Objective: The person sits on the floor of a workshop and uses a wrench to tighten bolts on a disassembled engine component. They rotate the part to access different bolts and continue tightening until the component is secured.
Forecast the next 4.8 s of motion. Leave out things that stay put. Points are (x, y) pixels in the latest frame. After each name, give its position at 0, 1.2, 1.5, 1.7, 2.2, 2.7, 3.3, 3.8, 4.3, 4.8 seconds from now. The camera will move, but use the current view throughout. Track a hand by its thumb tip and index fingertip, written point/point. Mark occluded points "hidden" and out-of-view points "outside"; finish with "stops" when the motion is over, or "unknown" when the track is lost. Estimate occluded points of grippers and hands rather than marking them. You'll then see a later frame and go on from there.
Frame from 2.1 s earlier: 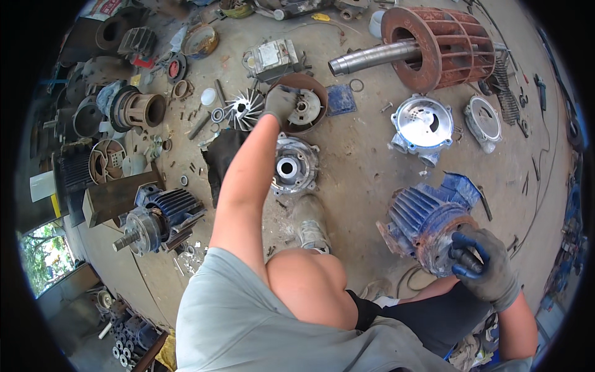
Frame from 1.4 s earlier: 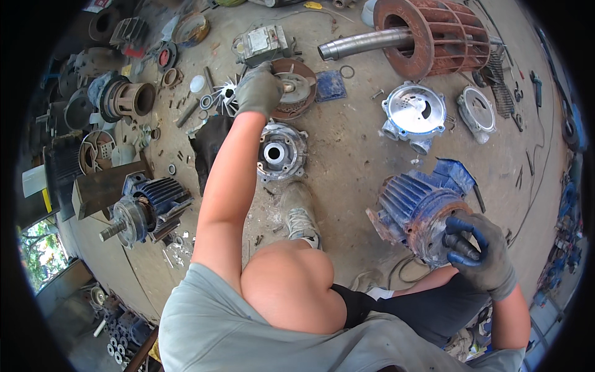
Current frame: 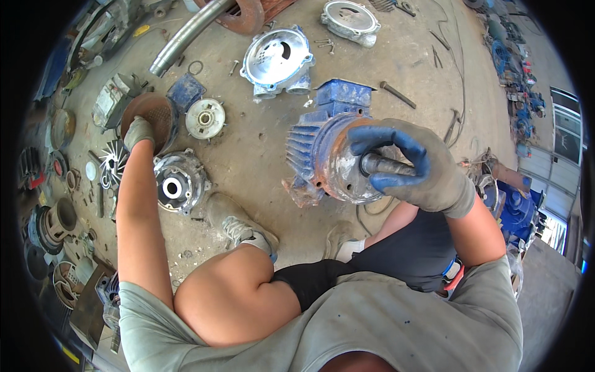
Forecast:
small steel bolt: hidden (297, 177) (292, 181) (289, 183) (284, 188) (280, 191) (306, 172) (319, 177) stops
small dark steel bolt: hidden (354, 188) (368, 109) (359, 103) (359, 104) hidden hidden hidden hidden hidden
left hand: (139, 121)/(139, 120) (309, 186)/(301, 165) (288, 173)/(291, 163) (288, 168)/(288, 157) (282, 169)/(289, 153) (277, 164)/(290, 151) (312, 181)/(307, 168) (321, 190)/(310, 169) (328, 186)/(318, 161) (332, 177)/(322, 160)
right hand: (375, 187)/(360, 136) (362, 199)/(365, 165) (380, 113)/(378, 98) (371, 112)/(368, 96) (371, 111)/(360, 97) (370, 108)/(357, 94) (358, 97)/(361, 97) (351, 98)/(362, 96) (357, 93)/(373, 95) (369, 89)/(382, 87)

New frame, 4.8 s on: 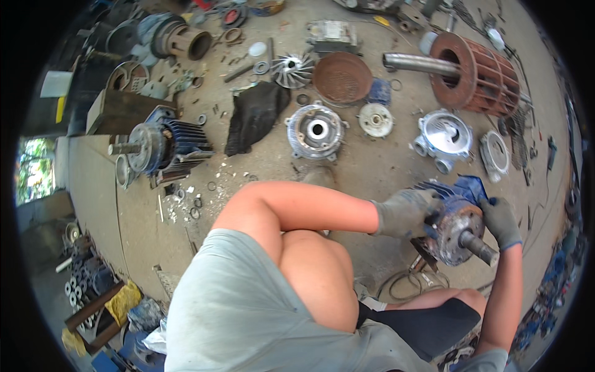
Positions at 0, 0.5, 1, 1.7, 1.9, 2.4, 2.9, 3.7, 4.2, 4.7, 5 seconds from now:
left hand: (431, 231)/(434, 216) (425, 232)/(434, 219) (418, 229)/(422, 215) (423, 232)/(427, 215) (422, 228)/(425, 213) (424, 234)/(428, 215) (424, 234)/(429, 213) (419, 233)/(423, 218) (417, 228)/(418, 214) stops
right hand: (481, 204)/(486, 210) (488, 209)/(488, 200) (477, 214)/(475, 202) (480, 213)/(476, 203) (481, 213)/(477, 202) (483, 213)/(478, 203) (485, 212)/(481, 203) (475, 212)/(473, 207) (476, 211)/(474, 205) stops

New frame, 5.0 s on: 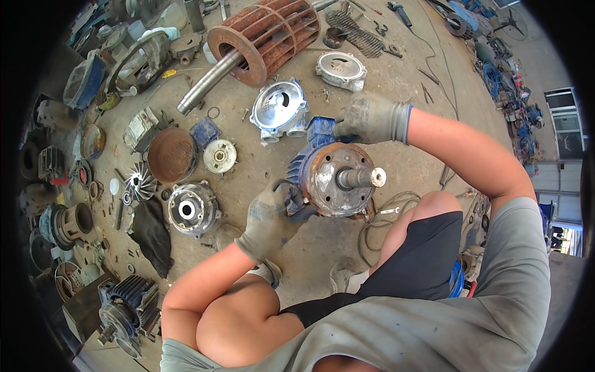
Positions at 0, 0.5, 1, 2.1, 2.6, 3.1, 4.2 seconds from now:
left hand: (303, 207)/(296, 200) (306, 208)/(298, 198) (308, 206)/(294, 192) (322, 200)/(318, 181) (323, 198)/(321, 180) (319, 203)/(316, 187) (287, 189)/(291, 175)
right hand: (350, 137)/(340, 134) (350, 139)/(341, 136) (351, 137)/(340, 134) (366, 119)/(360, 119) (375, 122)/(364, 119) (365, 128)/(353, 125) (341, 124)/(327, 109)

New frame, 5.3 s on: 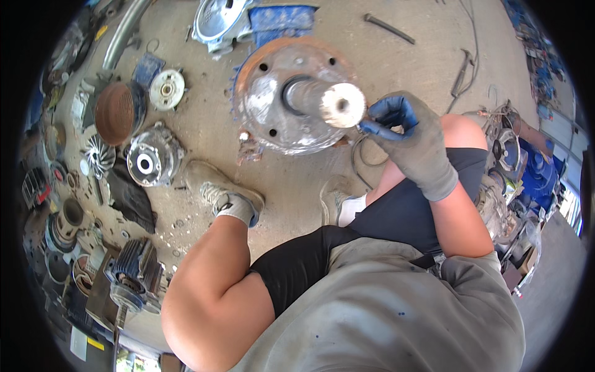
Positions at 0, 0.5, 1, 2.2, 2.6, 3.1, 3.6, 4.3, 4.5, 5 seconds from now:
left hand: (232, 258)/(216, 252) (216, 261)/(207, 257) (205, 261)/(204, 258) (101, 292)/(107, 277) unknown
right hand: (367, 126)/(377, 110) (390, 137)/(397, 116) (394, 140)/(401, 123) (331, 90)/(337, 79) (321, 88)/(328, 75) (323, 95)/(330, 80) (328, 103)/(333, 89) (332, 106)/(341, 89) (330, 106)/(339, 94) (330, 108)/(339, 94)

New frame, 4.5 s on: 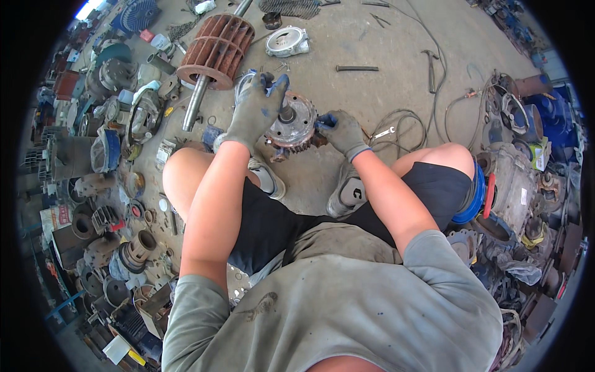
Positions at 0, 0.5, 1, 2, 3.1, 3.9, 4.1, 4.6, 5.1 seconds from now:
left hand: (283, 80)/(269, 80) (294, 95)/(274, 94) (288, 112)/(281, 100) (279, 118)/(279, 99) (285, 111)/(283, 98) (294, 106)/(289, 97) (289, 104)/(287, 97) (286, 101)/(282, 95) (290, 106)/(286, 97)
right hand: (318, 127)/(322, 119) (318, 128)/(322, 119) (317, 128)/(321, 121) (312, 129)/(316, 122) (316, 127)/(321, 120) (314, 130)/(319, 124) (311, 130)/(315, 122) (306, 130)/(309, 118) (311, 130)/(316, 123)

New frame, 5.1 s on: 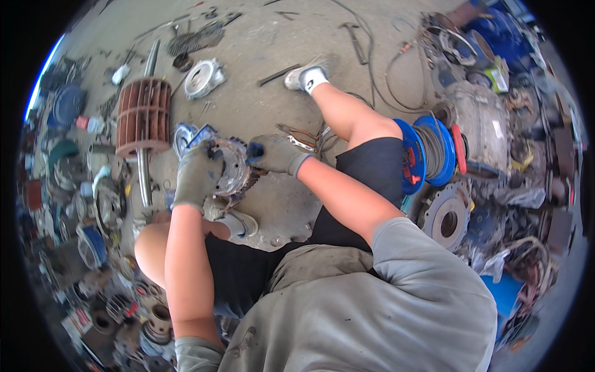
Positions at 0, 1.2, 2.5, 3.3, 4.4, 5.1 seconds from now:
silver combination wrench: hidden hidden (295, 138) (277, 125) (292, 147) (301, 144)
left hand: (217, 154)/(211, 145) (232, 162)/(222, 161) (225, 162)/(225, 152) (230, 161)/(226, 155) (232, 157)/(229, 155) (233, 160)/(232, 154)
right hand: (250, 163)/(253, 153) (330, 119)/(337, 120) (304, 135)/(306, 139) (271, 111)/(267, 111) (299, 155)/(298, 155) (302, 156)/(300, 161)

